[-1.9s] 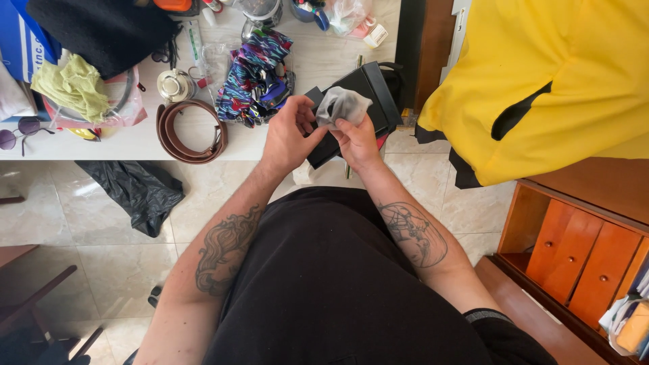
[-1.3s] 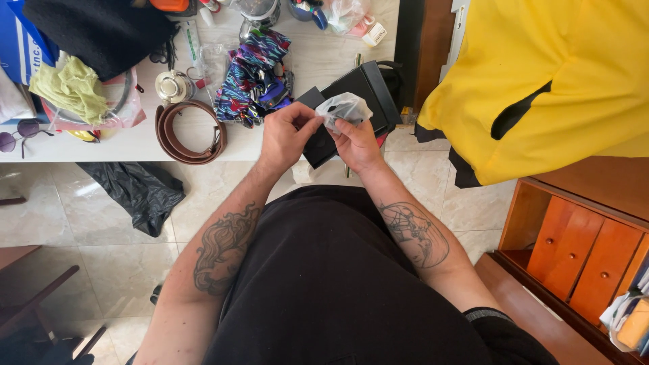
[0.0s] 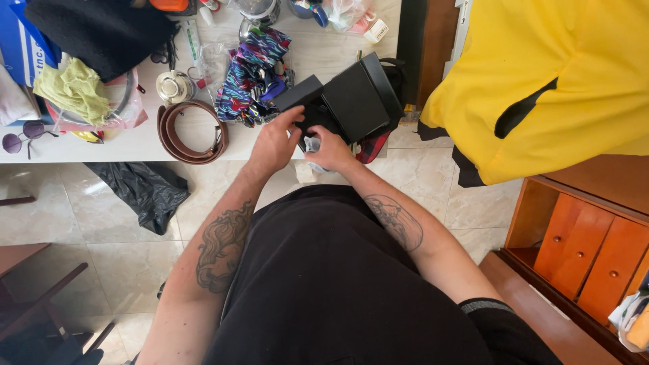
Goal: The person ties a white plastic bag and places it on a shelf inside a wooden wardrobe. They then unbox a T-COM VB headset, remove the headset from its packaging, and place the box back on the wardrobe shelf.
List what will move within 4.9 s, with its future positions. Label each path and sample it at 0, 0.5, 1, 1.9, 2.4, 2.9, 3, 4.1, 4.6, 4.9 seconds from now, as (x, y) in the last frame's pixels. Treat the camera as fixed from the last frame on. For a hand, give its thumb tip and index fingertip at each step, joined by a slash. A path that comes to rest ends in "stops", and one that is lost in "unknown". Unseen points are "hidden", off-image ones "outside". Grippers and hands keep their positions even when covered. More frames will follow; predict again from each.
small translucent plastic pouch: (313, 148) (337, 151) (354, 148) (358, 133) (382, 129) (376, 137) (377, 137) (364, 144) (367, 152) (368, 152)
black boom microphone with foam tip: hidden (317, 114) (317, 104) (325, 93) (322, 100) (323, 101) (322, 102) (330, 115) (340, 121) (340, 121)
left hand: (296, 131)/(303, 111) (298, 121)/(304, 109) (311, 110)/(321, 114) (317, 104)/(330, 109) (307, 110)/(318, 114) (307, 113)/(318, 116) (307, 113)/(319, 116) (323, 120)/(332, 115) (330, 120)/(337, 112) (331, 123)/(337, 115)
right hand: (302, 154)/(307, 130) (322, 145)/(322, 132) (339, 151)/(335, 130) (367, 100)/(364, 68) (400, 99)/(384, 100) (385, 106)/(374, 107) (386, 106)/(375, 106) (358, 115)/(355, 102) (358, 131)/(358, 110) (361, 132)/(359, 111)

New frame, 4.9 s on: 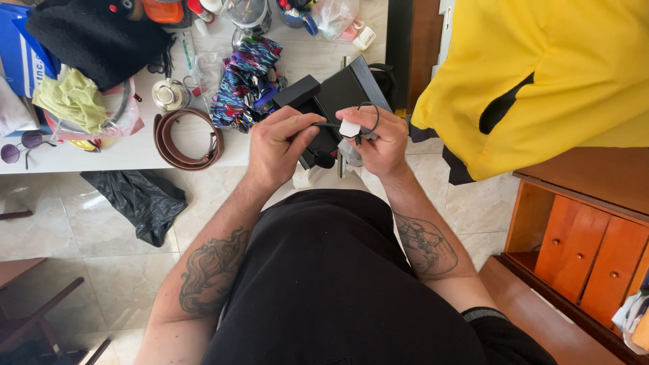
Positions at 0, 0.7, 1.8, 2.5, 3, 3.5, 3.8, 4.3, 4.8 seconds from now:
small translucent plastic pouch: (351, 152) (353, 148) (347, 148) (345, 154) (340, 157) (330, 157) (329, 158) (328, 157) (334, 155)
black boom microphone with foam tip: (324, 124) (325, 122) (316, 127) (310, 112) (322, 129) stops
left hand: (316, 125)/(321, 117) (319, 130)/(322, 116) (314, 128)/(320, 131) (301, 117)/(308, 120) (324, 134)/(321, 129) (322, 135)/(319, 134) (322, 134)/(319, 134) (324, 133)/(321, 136) (323, 138)/(317, 143)
right hand: (343, 132)/(341, 112) (347, 122)/(346, 109) (346, 110)/(341, 120) (339, 110)/(342, 135) (336, 120)/(330, 136) (339, 115)/(329, 132) (338, 117)/(331, 133) (340, 117)/(329, 130) (342, 117)/(335, 136)

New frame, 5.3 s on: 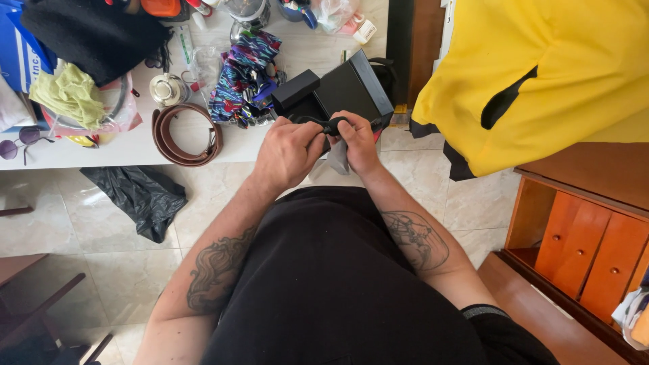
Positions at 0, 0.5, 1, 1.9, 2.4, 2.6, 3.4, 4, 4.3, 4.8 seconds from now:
small translucent plastic pouch: (339, 157) (338, 160) (337, 164) (332, 159) (341, 153) (344, 151) (355, 145) (338, 164) stops
black boom microphone with foam tip: (319, 124) (318, 109) (267, 98) (286, 99) (358, 98) (305, 106) (332, 100) (312, 141) (313, 137) (316, 143)
left hand: (324, 134)/(319, 140) (315, 120)/(317, 114) (281, 98)/(288, 96) (287, 100)/(306, 96) (298, 113)/(314, 112) (309, 139)/(323, 124) (305, 131)/(304, 119) (302, 153)/(301, 142) (305, 146)/(300, 117) (310, 158)/(319, 132)
right hand: (338, 117)/(331, 137) (315, 150)/(333, 141) (331, 147)/(326, 131) (315, 157)/(327, 149) (321, 148)/(327, 134) (329, 136)/(333, 127) (350, 111)/(345, 97) (323, 141)/(316, 131) (323, 140)/(315, 130) (322, 134)/(318, 129)

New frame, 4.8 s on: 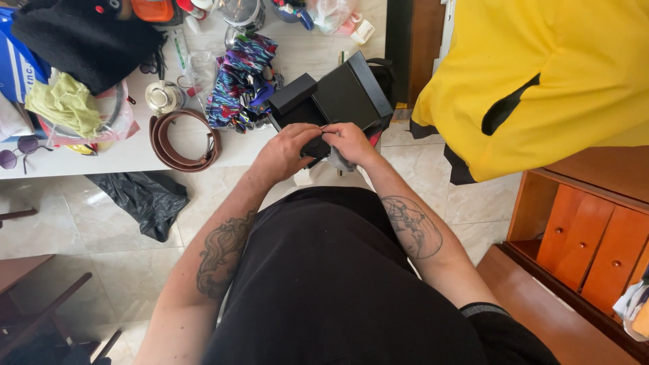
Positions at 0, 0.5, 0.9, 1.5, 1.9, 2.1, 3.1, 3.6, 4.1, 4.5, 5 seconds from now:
small translucent plastic pouch: (342, 160) (318, 158) (310, 131) (302, 118) (308, 120) (308, 120) (308, 120) (308, 120) (308, 120) hidden hidden
left hand: (310, 159)/(319, 132) (300, 139)/(299, 122) (290, 132)/(295, 123) (289, 142)/(280, 122) (287, 117)/(272, 84) (305, 120)/(297, 96) (300, 140)/(303, 122) (304, 142)/(303, 118) (290, 114)/(286, 98) (293, 133)/(296, 122) (294, 138)/(294, 125)
right hand: (322, 134)/(318, 129) (310, 132)/(313, 129) (320, 136)/(322, 116) (307, 127)/(309, 117) (314, 132)/(316, 125) (320, 117)/(314, 115) (325, 121)/(318, 125) (327, 145)/(323, 138) (310, 136)/(313, 128) (315, 113)/(309, 120) (315, 111)/(312, 131)

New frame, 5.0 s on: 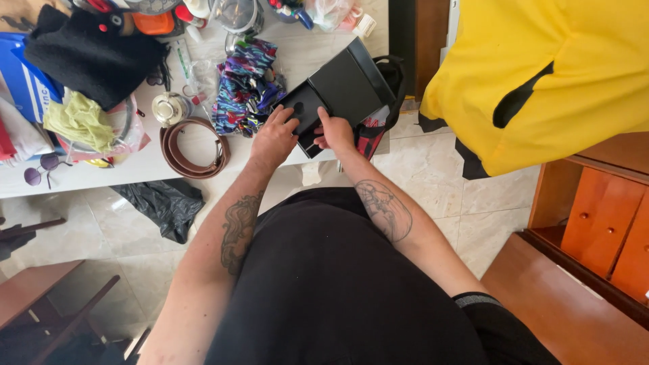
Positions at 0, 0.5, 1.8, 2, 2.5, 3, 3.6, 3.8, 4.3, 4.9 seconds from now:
black headset box with hinged lid: (330, 95) (329, 100) (333, 94) (342, 90) (343, 80) (349, 88) (367, 250) (337, 259) (324, 208) (329, 187)
left hand: (298, 136)/(297, 123) (295, 142)/(293, 124) (244, 199)/(241, 194) (239, 226)/(237, 222) (249, 267)/(248, 265) (262, 245)/(262, 242) (255, 194)/(258, 188) (244, 181)/(246, 174) (269, 144)/(271, 132) (266, 115)/(268, 109)
right hand: (317, 108)/(316, 128) (320, 122)/(316, 137) (319, 156)/(317, 125) (333, 133)/(325, 119) (333, 116)/(329, 112) (337, 138)/(333, 132) (322, 263)/(320, 259) (300, 266)/(298, 261) (295, 212)/(296, 204) (301, 193)/(302, 186)

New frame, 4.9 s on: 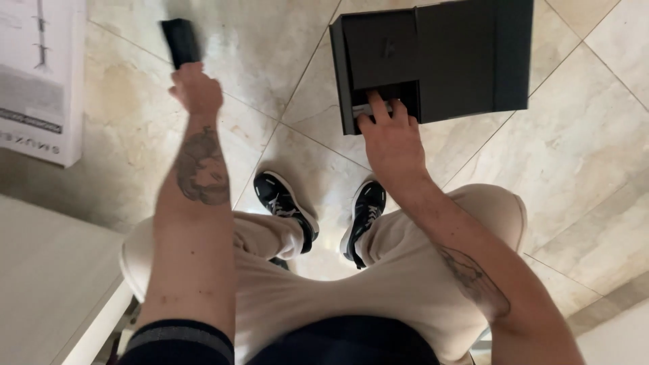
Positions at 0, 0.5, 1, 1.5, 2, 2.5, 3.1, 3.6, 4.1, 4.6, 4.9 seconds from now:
black headset box with hinged lid: (421, 65) outside hidden hidden hidden hidden hidden hidden hidden hidden hidden
left hand: (213, 81)/(202, 69) outside unknown
right hand: (379, 138)/(365, 124) outside/(522, 355) unknown

